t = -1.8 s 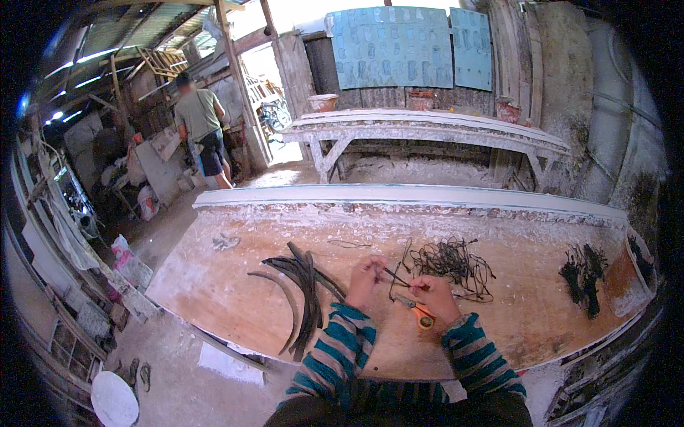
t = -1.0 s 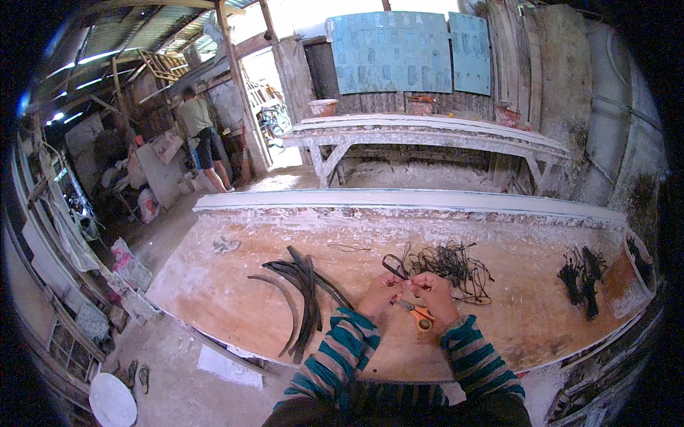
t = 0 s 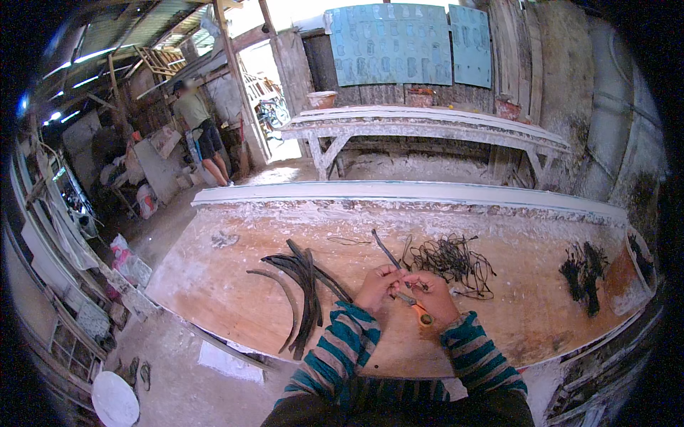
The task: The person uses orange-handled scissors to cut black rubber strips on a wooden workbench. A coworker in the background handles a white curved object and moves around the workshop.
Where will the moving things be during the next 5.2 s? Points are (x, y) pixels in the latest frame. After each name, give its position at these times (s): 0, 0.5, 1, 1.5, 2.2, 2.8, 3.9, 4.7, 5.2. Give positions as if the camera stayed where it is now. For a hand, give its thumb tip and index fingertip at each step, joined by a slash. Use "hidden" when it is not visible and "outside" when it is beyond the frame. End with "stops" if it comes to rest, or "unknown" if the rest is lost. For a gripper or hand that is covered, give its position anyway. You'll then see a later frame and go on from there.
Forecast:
thin black rubber strip loop: (387, 252) (383, 253) (379, 253) (386, 250) (396, 248) (407, 249) (414, 247) (407, 266) (412, 280)

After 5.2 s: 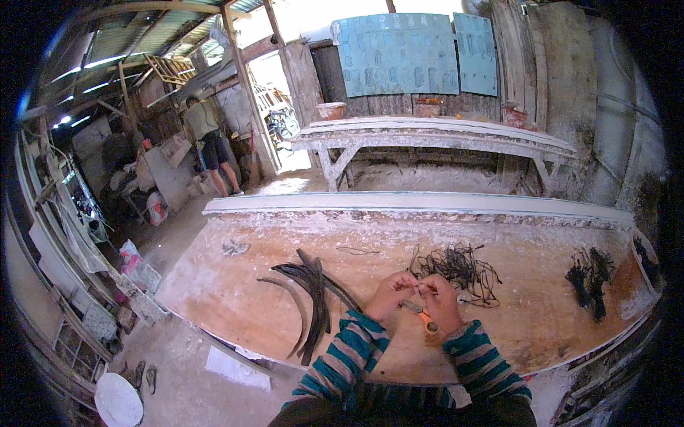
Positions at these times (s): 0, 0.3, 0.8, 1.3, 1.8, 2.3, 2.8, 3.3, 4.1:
thin black rubber strip loop: (418, 288) (425, 303) (434, 305) (423, 300) (422, 301) (424, 306) (426, 313) (423, 305) (415, 305)

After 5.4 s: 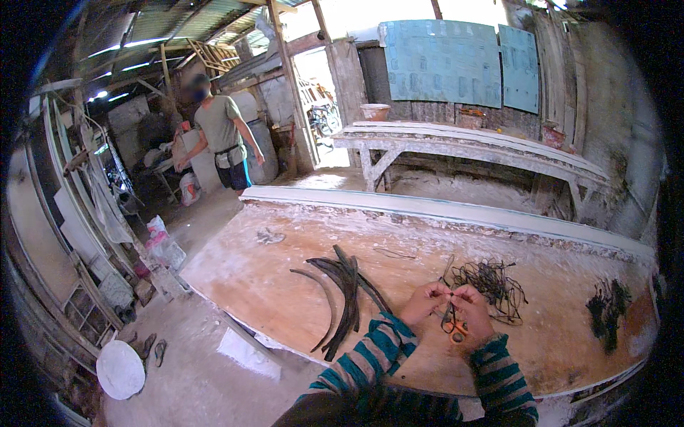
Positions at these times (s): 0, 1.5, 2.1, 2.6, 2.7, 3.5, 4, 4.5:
thin black rubber strip loop: (449, 315) (454, 322) (458, 326) (462, 327) (462, 326) (457, 318) (452, 306) (447, 297)
left hand: (450, 297)/(449, 295) (449, 296)/(449, 299) (448, 304)/(448, 311) (450, 304)/(448, 311) (450, 303)/(449, 311) (457, 303)/(456, 293) (454, 303)/(458, 289) (436, 284)/(436, 281)
right hand: (453, 298)/(453, 298) (450, 302)/(457, 300) (456, 308)/(461, 302) (463, 308)/(471, 301) (463, 306)/(471, 301) (459, 296)/(460, 295) (465, 290)/(469, 292) (473, 288)/(466, 281)

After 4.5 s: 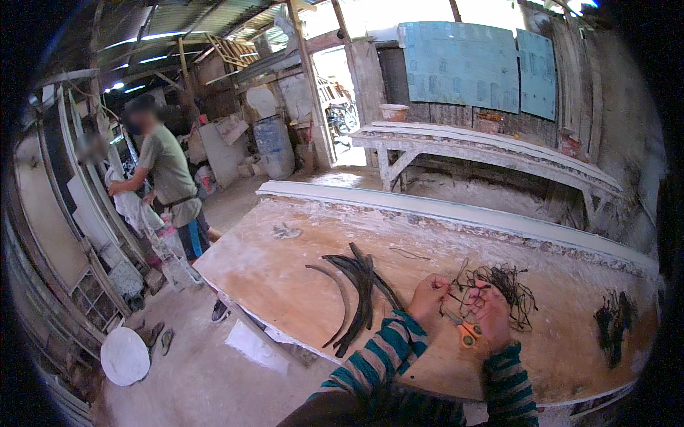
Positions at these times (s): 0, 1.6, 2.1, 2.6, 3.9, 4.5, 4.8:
thin black rubber strip loop: (460, 299) (433, 300) (451, 293) (473, 298) (465, 299) (470, 293) (446, 290)
left hand: (448, 286)/(448, 283) (429, 278)/(432, 279) (447, 289)/(446, 292) (462, 319)/(463, 318) (459, 306)/(457, 305) (454, 295)/(449, 297) (436, 275)/(432, 279)
right hand: (486, 291)/(479, 284) (440, 328)/(436, 321) (456, 310)/(458, 308) (487, 289)/(487, 281) (470, 298)/(476, 298) (488, 289)/(489, 287) (459, 311)/(460, 306)

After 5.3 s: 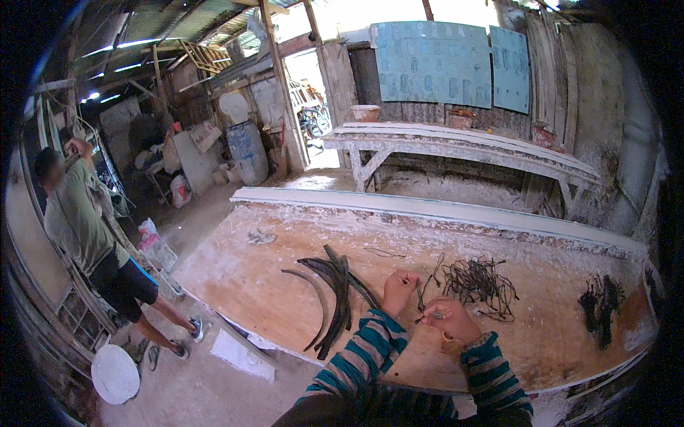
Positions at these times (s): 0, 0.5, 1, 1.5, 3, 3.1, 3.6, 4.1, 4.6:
thin black rubber strip loop: (420, 298) (458, 299) (450, 289) (415, 300) (451, 285) (445, 283) (417, 297) (458, 300) (463, 296)
left hand: (416, 278)/(417, 279) (448, 321)/(450, 320) (439, 296)/(436, 298) (413, 276)/(412, 276) (441, 293)/(434, 296) (432, 283)/(425, 285) (413, 274)/(412, 274) (448, 320)/(448, 318) (450, 318)/(450, 318)
right hand: (425, 320)/(426, 317) (465, 284)/(467, 284) (466, 283)/(467, 280) (422, 323)/(418, 320) (468, 282)/(469, 281) (465, 283)/(467, 283) (424, 320)/(422, 315) (464, 285)/(466, 285) (472, 279)/(473, 275)

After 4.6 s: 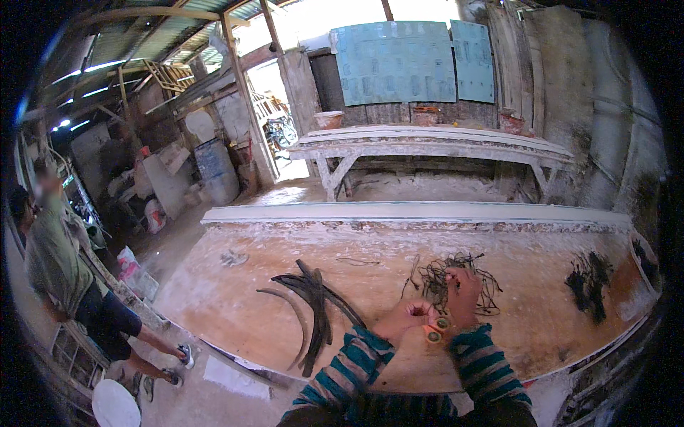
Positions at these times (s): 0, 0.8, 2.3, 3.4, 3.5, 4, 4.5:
thin black rubber strip loop: (442, 296) (398, 297) (387, 294) (435, 279) (427, 280) (398, 288) (397, 291)
left hand: (432, 320)/(431, 320) (387, 278)/(385, 279) (371, 280)/(370, 281) (413, 285)/(413, 284) (404, 281)/(403, 281) (379, 275)/(378, 275) (380, 275)/(380, 277)
right hand: (450, 277)/(451, 273) (405, 320)/(409, 312) (403, 310)/(403, 304) (454, 275)/(454, 275) (447, 275)/(447, 276) (415, 300)/(416, 300) (414, 304)/(415, 303)

